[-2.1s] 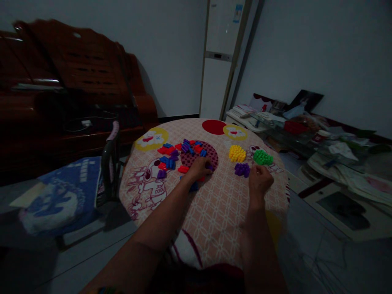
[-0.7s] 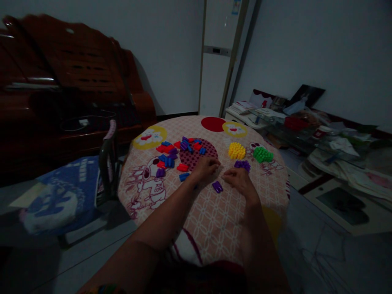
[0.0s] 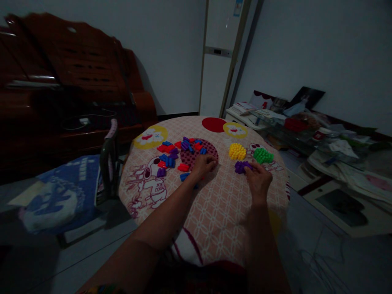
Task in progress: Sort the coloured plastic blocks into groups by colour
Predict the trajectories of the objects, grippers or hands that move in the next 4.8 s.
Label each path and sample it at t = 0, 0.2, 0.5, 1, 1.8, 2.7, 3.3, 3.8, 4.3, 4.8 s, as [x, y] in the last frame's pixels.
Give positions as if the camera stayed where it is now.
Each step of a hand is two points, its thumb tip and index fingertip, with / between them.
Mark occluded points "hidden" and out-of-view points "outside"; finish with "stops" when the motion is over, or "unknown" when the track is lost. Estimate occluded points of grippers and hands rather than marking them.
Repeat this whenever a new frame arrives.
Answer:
purple plastic block: [174, 153] [174, 153] [174, 153] [187, 154] [209, 156] [256, 168] [251, 171] hidden hidden hidden
purple plastic block: [161, 172] [161, 172] [161, 172] [161, 172] [161, 172] [161, 172] [161, 172] [161, 168] [161, 164] [237, 167]
left hand: [215, 164]/[217, 165] [214, 163]/[217, 164] [214, 163]/[217, 164] [185, 152]/[186, 149] [205, 157]/[207, 156] [221, 166]/[224, 163] [220, 165]/[222, 164] [179, 157]/[182, 155] [164, 168]/[163, 168] [234, 173]/[237, 171]
right hand: [245, 167]/[247, 164] [249, 170]/[249, 167] [247, 171]/[247, 170] [250, 167]/[247, 171] [234, 168]/[230, 168] [253, 169]/[256, 166] [252, 175]/[252, 169] [258, 175]/[257, 168] stops

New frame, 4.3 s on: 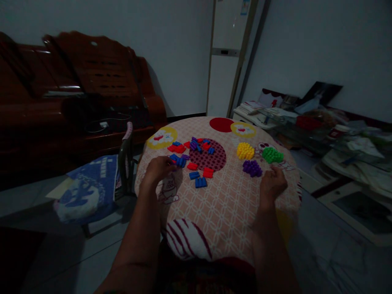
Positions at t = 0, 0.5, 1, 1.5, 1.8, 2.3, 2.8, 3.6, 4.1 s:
purple plastic block: [172, 163] [246, 166] [249, 166] hidden hidden hidden hidden hidden hidden
purple plastic block: [194, 145] [194, 145] [194, 145] [195, 144] [196, 143] [230, 157] [239, 165] hidden hidden
left hand: [175, 166]/[174, 166] [243, 172]/[246, 170] [247, 173]/[249, 170] [197, 145]/[197, 139] [195, 149]/[194, 143] [226, 158]/[233, 156] [236, 171]/[241, 163] [212, 146]/[214, 138] [199, 145]/[198, 144]

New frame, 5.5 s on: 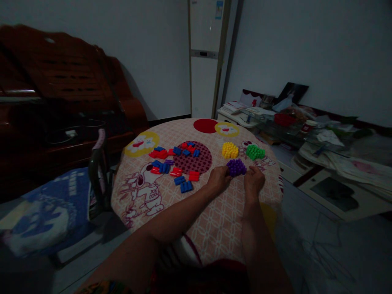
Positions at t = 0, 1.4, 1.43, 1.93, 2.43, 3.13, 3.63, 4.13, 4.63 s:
purple plastic block: [169, 163] hidden hidden [233, 166] hidden hidden hidden hidden hidden
left hand: [229, 178]/[229, 176] [170, 162]/[170, 161] [169, 162]/[169, 161] [231, 169]/[234, 167] [243, 175]/[243, 159] [241, 181]/[233, 153] [231, 180]/[233, 160] [233, 181]/[231, 157] [208, 159]/[205, 147]
right hand: [250, 172]/[249, 167] [249, 173]/[247, 167] [249, 173]/[247, 167] [251, 172]/[250, 166] [253, 166]/[248, 163] [250, 160]/[242, 158] [248, 160]/[241, 157] [251, 160]/[244, 157] [261, 164]/[251, 164]

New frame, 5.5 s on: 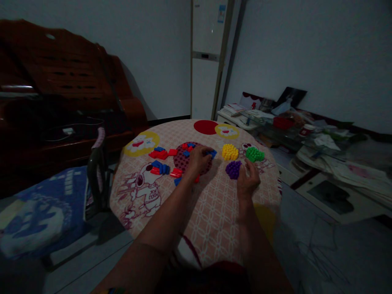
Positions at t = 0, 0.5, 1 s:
blue plastic block: [212, 154] [234, 167] [265, 168]
left hand: [209, 156]/[212, 150] [228, 166]/[234, 160] [203, 171]/[205, 167]
right hand: [243, 166]/[244, 160] [232, 168]/[231, 160] [262, 169]/[263, 166]

